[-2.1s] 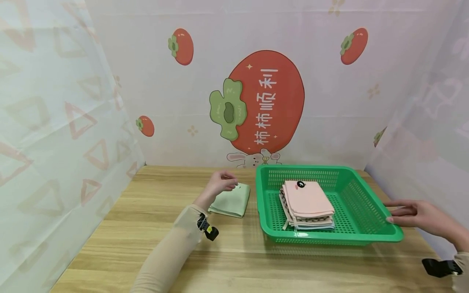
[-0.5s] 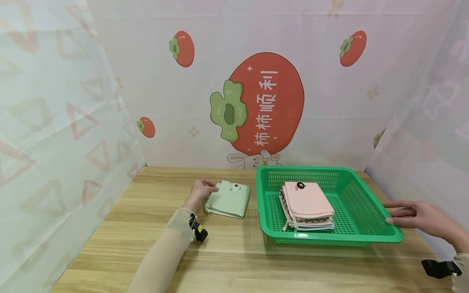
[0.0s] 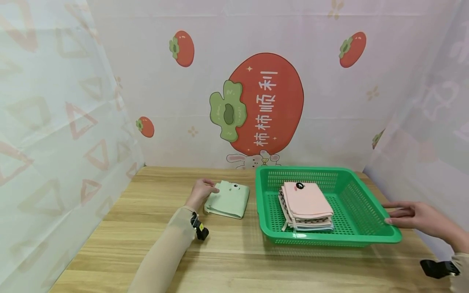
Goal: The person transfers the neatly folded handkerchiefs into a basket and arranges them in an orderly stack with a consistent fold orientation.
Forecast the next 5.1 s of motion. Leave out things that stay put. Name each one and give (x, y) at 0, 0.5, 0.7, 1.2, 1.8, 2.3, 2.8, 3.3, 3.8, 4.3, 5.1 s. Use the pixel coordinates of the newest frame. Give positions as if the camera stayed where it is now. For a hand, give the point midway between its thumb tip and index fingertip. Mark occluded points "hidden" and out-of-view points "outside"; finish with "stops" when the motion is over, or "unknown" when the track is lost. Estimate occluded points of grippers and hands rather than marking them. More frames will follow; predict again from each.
left hand: (216, 189) (216, 190) (215, 192) (216, 195) (214, 198) (215, 198) (215, 196) (217, 194) (217, 192) stops

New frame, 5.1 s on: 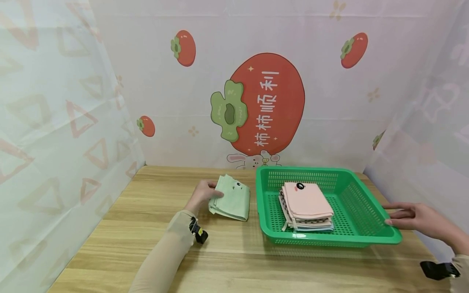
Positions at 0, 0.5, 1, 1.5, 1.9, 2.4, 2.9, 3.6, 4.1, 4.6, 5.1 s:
folded light green handkerchief: (230, 198) (229, 198) (228, 195) (226, 194) (225, 193) (224, 190) (224, 186) (224, 182) (225, 180) (228, 178) (232, 174)
left hand: (221, 193) (220, 192) (220, 190) (218, 188) (217, 187) (215, 184) (215, 181) (215, 177) (215, 174) (219, 172) (223, 168)

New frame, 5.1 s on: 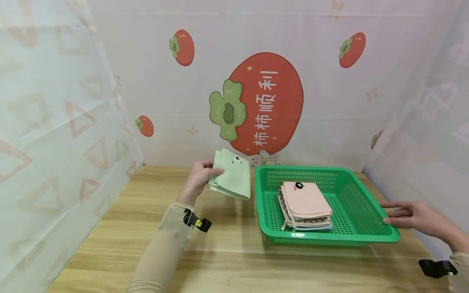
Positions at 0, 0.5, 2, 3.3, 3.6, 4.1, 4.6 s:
folded light green handkerchief: (232, 174) (235, 172) (247, 171) (259, 170) (264, 170) (270, 171) (275, 172)
left hand: (222, 168) (226, 165) (239, 163) (252, 162) (257, 161) (263, 161) (268, 161)

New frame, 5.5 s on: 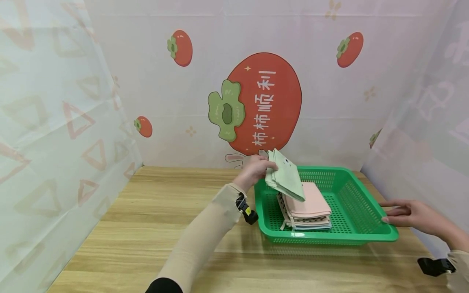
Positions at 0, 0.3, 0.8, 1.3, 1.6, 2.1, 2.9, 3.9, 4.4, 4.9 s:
folded light green handkerchief: (285, 175) (290, 177) (297, 181) (303, 183) (307, 185) (313, 188) (312, 192) (310, 195) (305, 199) (305, 199)
left hand: (278, 167) (283, 167) (290, 173) (297, 176) (301, 178) (307, 180) (305, 185) (298, 184) (296, 181) (290, 176)

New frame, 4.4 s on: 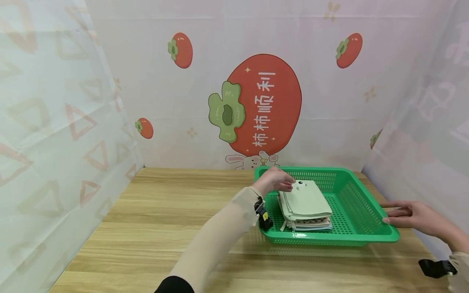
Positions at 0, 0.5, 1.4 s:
left hand: (296, 182) (290, 177) (271, 169)

